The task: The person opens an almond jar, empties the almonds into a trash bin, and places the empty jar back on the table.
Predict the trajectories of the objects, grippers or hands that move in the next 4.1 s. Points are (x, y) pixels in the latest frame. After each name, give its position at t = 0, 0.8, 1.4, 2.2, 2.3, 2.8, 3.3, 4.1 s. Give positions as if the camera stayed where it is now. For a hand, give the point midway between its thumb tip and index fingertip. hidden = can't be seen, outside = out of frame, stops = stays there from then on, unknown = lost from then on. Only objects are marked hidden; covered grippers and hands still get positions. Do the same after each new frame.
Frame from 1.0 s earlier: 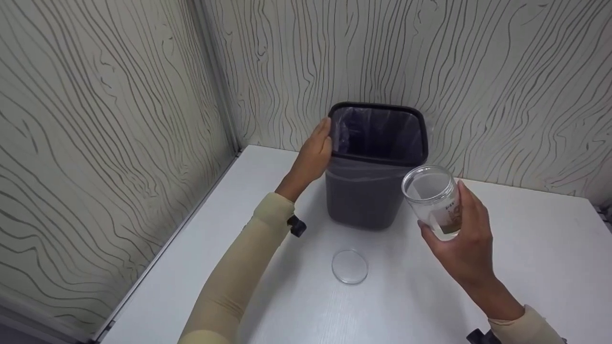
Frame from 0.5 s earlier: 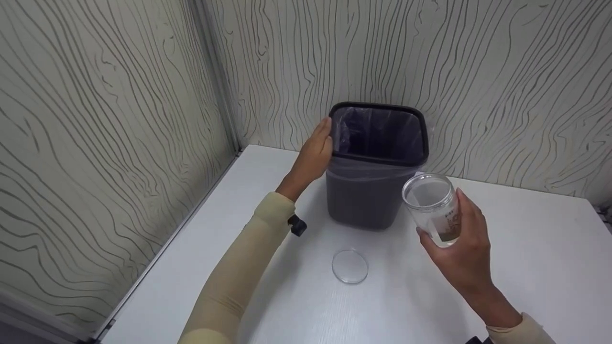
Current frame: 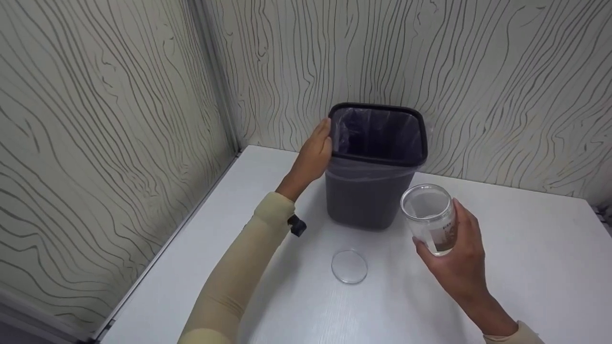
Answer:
clear plastic jar: hidden (427, 230) (420, 237) (424, 244) (424, 246) (421, 254) (416, 260) (411, 266)

